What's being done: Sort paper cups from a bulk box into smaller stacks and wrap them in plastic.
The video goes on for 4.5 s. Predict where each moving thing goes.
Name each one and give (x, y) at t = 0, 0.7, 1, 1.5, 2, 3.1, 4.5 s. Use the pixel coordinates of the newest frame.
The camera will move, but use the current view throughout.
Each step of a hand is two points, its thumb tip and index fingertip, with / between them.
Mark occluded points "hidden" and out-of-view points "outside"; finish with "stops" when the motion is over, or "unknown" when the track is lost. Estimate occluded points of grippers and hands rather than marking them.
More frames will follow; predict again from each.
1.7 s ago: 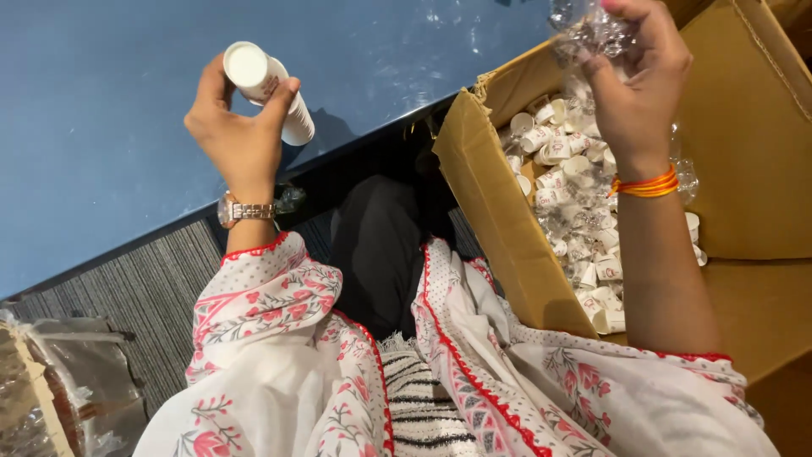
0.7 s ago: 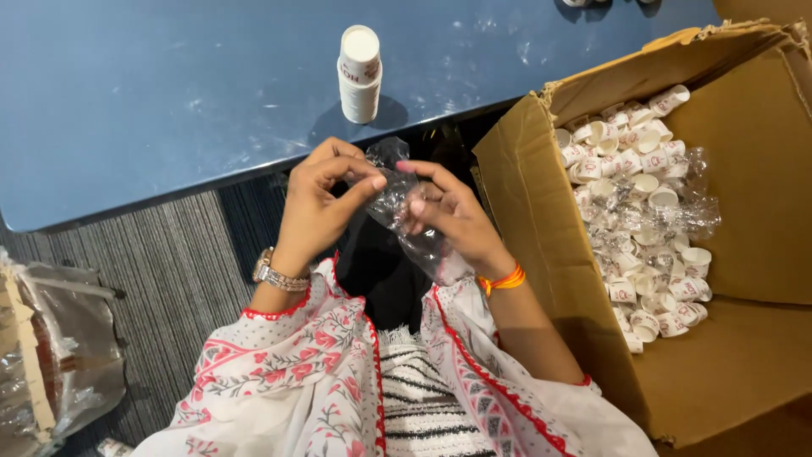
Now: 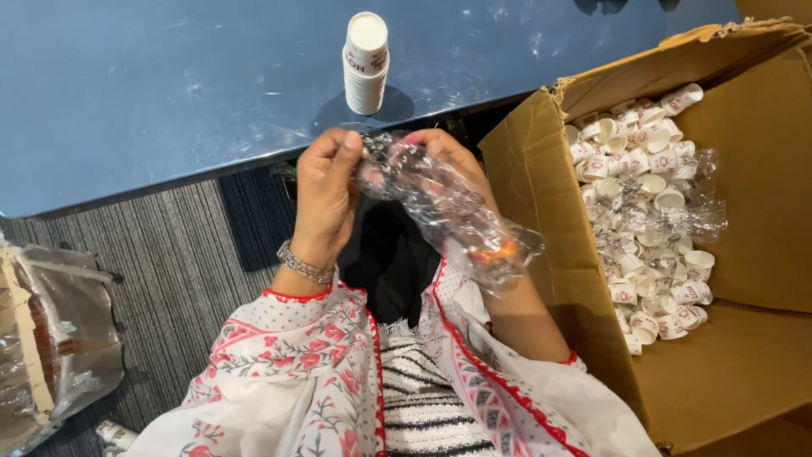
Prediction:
stack of white paper cups: (365, 63) (365, 63) (365, 63) (365, 63) (365, 63) (418, 202) (409, 221)
clear plastic sleeve: (447, 207) (418, 182) (459, 192) (486, 77) (360, 17) (424, 198) (414, 221)
left hand: (360, 142)/(369, 153) (308, 132)/(319, 143) (362, 136)/(375, 151) (346, 39)/(346, 67) (330, 35)/(334, 73) (420, 157)/(417, 155) (406, 154)/(396, 163)
right hand: (437, 145)/(421, 150) (506, 138)/(460, 156) (402, 155)/(382, 144) (406, 69)/(398, 57) (383, 57)/(381, 57) (428, 134)/(434, 129) (418, 155)/(406, 161)

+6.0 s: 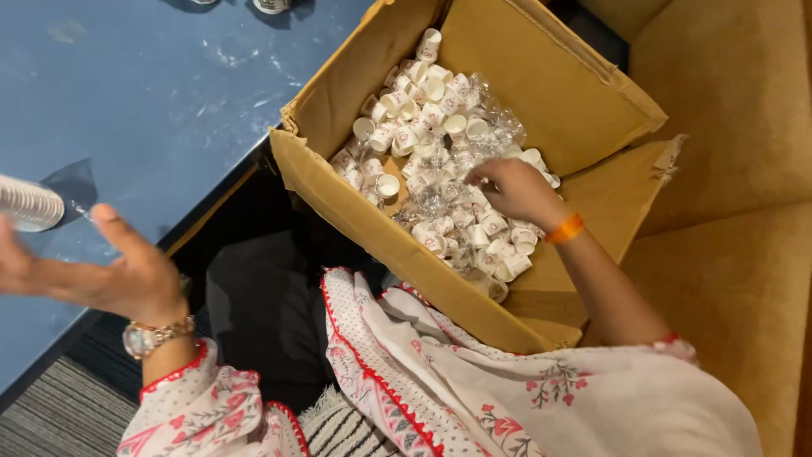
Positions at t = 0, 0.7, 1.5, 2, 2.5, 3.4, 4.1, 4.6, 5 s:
stack of white paper cups: hidden hidden (274, 217) (268, 220) (261, 201) (270, 219) (276, 208) (276, 221) (277, 226)
white printed paper cup: hidden hidden hidden (395, 120) (294, 169) hidden hidden hidden hidden
left hand: (110, 218)/(10, 232) (346, 204)/(323, 172) (300, 218)/(270, 184) (294, 222)/(267, 188) (287, 207)/(264, 169) (300, 219)/(284, 187) (299, 215)/(273, 180) (295, 228)/(277, 190) (307, 231)/(283, 194)
right hand: (482, 190)/(467, 183) (391, 176)/(385, 177) (399, 177)/(395, 161) (403, 155)/(394, 145) (308, 192)/(267, 144) (395, 179)/(390, 172) (318, 210)/(310, 187) (319, 222)/(311, 209) (316, 228)/(308, 219)

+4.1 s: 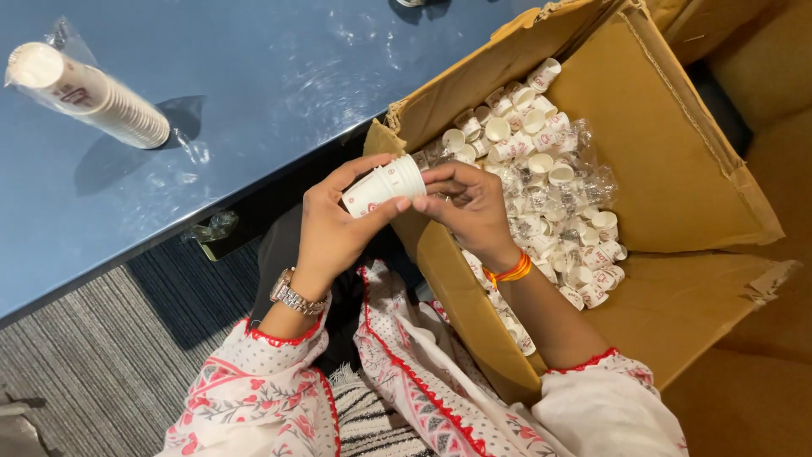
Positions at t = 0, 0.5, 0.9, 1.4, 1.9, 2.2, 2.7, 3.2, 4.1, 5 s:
stack of white paper cups: (382, 188) (379, 201) (378, 206) (366, 207) (369, 188) (384, 191) (383, 206) (382, 200) (386, 199) (390, 201)
white printed paper cup: hidden hidden hidden (450, 169) (425, 165) (409, 181) hidden hidden hidden hidden
white printed paper cup: hidden hidden hidden hidden hidden hidden (463, 161) (471, 145) (434, 161) hidden
left hand: (405, 203)/(391, 161) (399, 215)/(394, 172) (407, 221)/(395, 177) (395, 216)/(384, 177) (400, 194)/(382, 153) (407, 203)/(395, 162) (409, 217)/(398, 173) (408, 211)/(395, 166) (407, 209)/(397, 162) (407, 213)/(400, 172)
right hand: (419, 203)/(418, 177) (417, 214)/(413, 199) (413, 219)/(407, 208) (454, 168)/(460, 155) (455, 167)/(456, 166) (431, 196)/(428, 191) (456, 196)/(449, 188) (471, 156)/(480, 141) (446, 178)/(449, 145) (412, 202)/(406, 186)

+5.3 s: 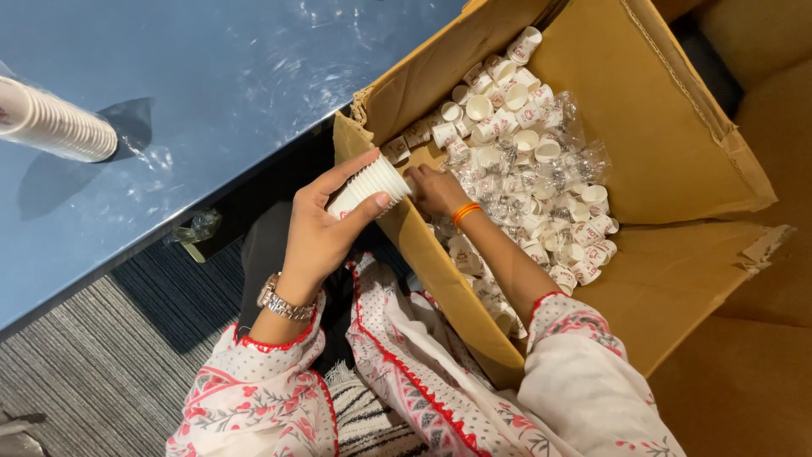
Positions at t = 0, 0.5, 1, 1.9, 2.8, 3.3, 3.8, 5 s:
white printed paper cup: hidden hidden hidden hidden (455, 141) (438, 126) hidden hidden
right hand: (413, 193)/(411, 171) (426, 192)/(419, 157) (424, 187)/(405, 146) (456, 129)/(459, 104) (453, 165)/(445, 149) (448, 137)/(452, 131) (445, 135)/(425, 124) (441, 151)/(423, 118)

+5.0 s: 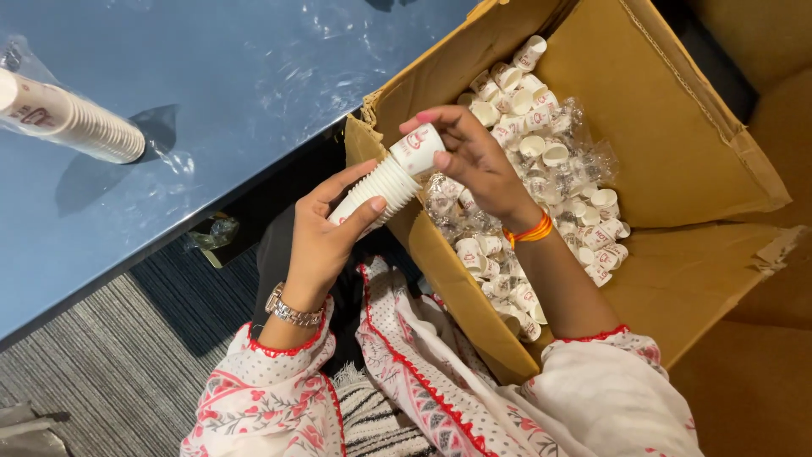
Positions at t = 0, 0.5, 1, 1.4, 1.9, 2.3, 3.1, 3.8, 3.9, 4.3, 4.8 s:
stack of white paper cups: (373, 199) (370, 198) (365, 200) (364, 197) (363, 198) (363, 189) (337, 188) (187, 127) (171, 126) (141, 128) (141, 128)
white printed paper cup: hidden (455, 119) (447, 116) (395, 168) hidden hidden hidden hidden hidden hidden hidden
white printed paper cup: hidden hidden hidden hidden hidden (485, 107) (406, 170) hidden hidden hidden hidden
left hand: (382, 203)/(375, 167) (372, 206)/(367, 171) (372, 205)/(364, 170) (360, 203)/(353, 168) (362, 208)/(357, 175) (366, 200)/(360, 168) (302, 183)/(303, 154) (229, 126)/(181, 102) (217, 128)/(163, 106) (205, 139)/(107, 115) (424, 176)/(407, 139)
right hand: (439, 155)/(421, 122) (449, 137)/(445, 122) (458, 126)/(457, 126) (414, 182)/(404, 176) (479, 143)/(481, 117) (476, 116)/(490, 104) (407, 196)/(394, 146) (238, 169)/(214, 128) (230, 169)/(216, 135) (245, 181)/(228, 136) (489, 136)/(477, 127)

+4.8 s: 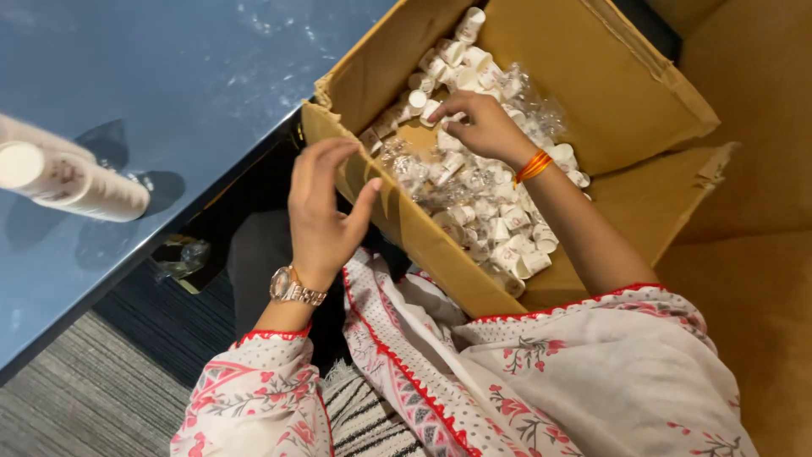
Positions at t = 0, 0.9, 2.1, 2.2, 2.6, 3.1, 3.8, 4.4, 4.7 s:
clear plastic sleeve: (431, 184) (363, 178) (177, 310) (176, 299) (194, 267) (206, 234) (156, 239) (199, 241) (241, 219)
left hand: (374, 181)/(349, 146) (336, 167)/(279, 106) (69, 294)/(74, 330) (69, 289)/(75, 327) (89, 265)/(97, 304) (118, 238)/(121, 247) (97, 234)/(96, 254) (93, 247)/(102, 264) (12, 299)/(31, 305)
right hand: (441, 129)/(429, 122) (369, 152)/(358, 159) (285, 214)/(270, 235) (286, 226)/(273, 248) (267, 223)/(267, 212) (278, 194)/(277, 182) (290, 175)/(280, 187) (271, 188)/(276, 205) (314, 167)/(314, 182)

